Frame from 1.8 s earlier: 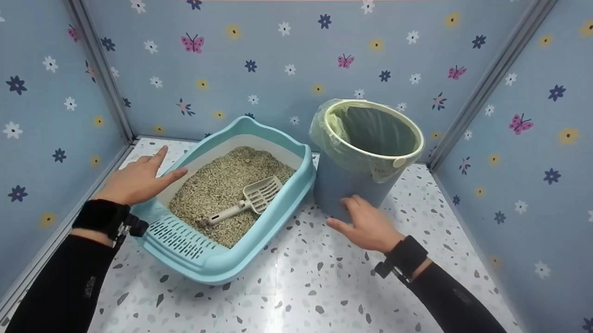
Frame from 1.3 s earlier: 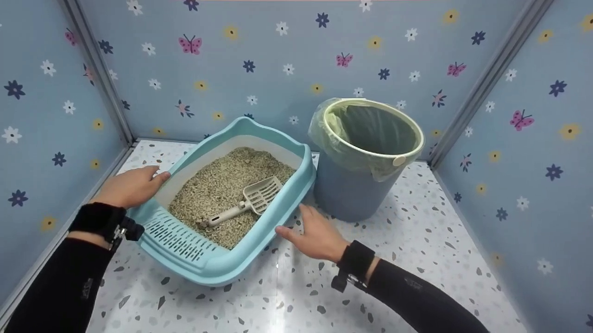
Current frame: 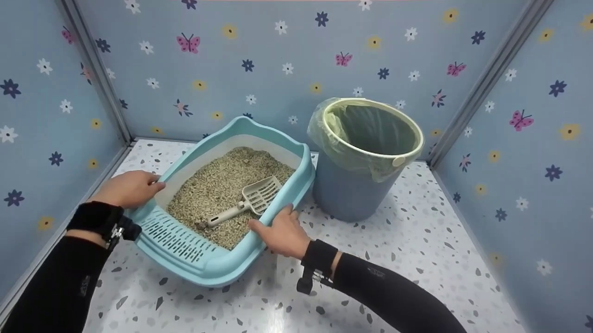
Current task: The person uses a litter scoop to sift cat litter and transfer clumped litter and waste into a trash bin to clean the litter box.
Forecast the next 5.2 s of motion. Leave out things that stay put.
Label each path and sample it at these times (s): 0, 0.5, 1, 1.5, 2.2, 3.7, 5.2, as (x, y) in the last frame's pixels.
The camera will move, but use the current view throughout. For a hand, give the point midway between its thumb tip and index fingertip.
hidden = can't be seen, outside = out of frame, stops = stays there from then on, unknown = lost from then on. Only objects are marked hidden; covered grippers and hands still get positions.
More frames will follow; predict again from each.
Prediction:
light blue litter box: (224, 200) (232, 201) (239, 202) (243, 201) (251, 202) stops
beige slotted litter scoop: (256, 198) (256, 198) (256, 198) (256, 198) (256, 198) (277, 173) (266, 170)
left hand: (156, 177) (164, 191) (172, 204) (177, 208) (184, 214) (199, 192) (198, 196)
right hand: (268, 207) (272, 204) (288, 197) (294, 199) (299, 202) (265, 207) (270, 204)

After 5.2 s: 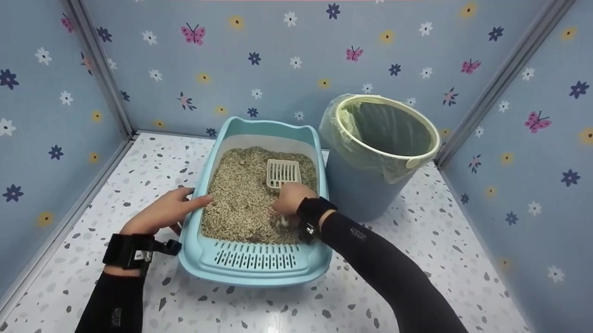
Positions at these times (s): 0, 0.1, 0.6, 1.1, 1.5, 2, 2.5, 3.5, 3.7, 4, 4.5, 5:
beige slotted litter scoop: (283, 178) (281, 178) (273, 176) (284, 184) (298, 217) (297, 226) (287, 229) (263, 226) (256, 219) (248, 210) (243, 206) (241, 203)
right hand: (276, 204) (277, 201) (279, 190) (298, 186) (313, 195) (307, 201) (295, 210) (276, 220) (271, 216) (257, 208) (252, 206) (252, 204)

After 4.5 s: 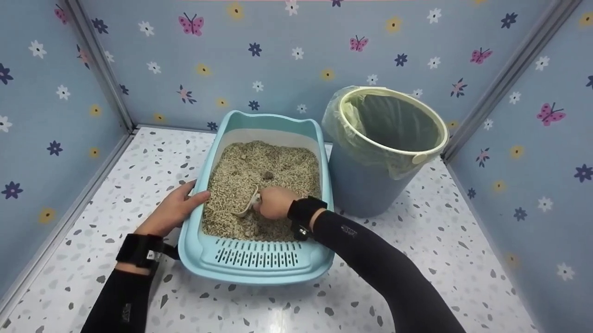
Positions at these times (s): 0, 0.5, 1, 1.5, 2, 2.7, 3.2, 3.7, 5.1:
beige slotted litter scoop: (245, 203) (242, 199) (237, 192) (249, 178) (255, 174) (288, 186) (295, 189) stops
right hand: (254, 202) (253, 200) (254, 196) (264, 189) (273, 186) (309, 194) (316, 199) stops

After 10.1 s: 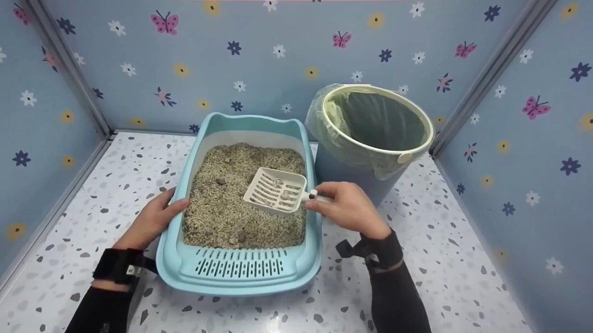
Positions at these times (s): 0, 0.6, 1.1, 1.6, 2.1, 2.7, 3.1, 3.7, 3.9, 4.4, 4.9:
beige slotted litter scoop: (282, 191) (284, 192) (287, 190) (285, 191) (290, 178) (350, 116) (376, 110) (376, 117) (374, 116) (379, 109) (339, 126)
right hand: (303, 200) (307, 200) (309, 199) (306, 199) (317, 187) (369, 132) (389, 126) (394, 125) (397, 128) (396, 124) (360, 141)

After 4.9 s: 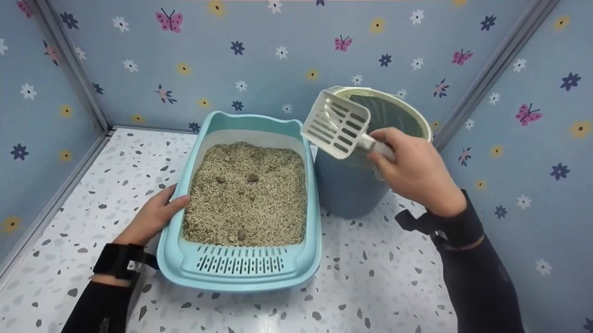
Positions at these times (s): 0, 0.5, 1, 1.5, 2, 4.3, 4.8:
beige slotted litter scoop: (342, 127) (291, 177) (286, 198) (290, 206) (280, 206) (231, 180) (231, 180)
right hand: (362, 142) (308, 177) (302, 183) (295, 179) (291, 183) (246, 182) (245, 181)

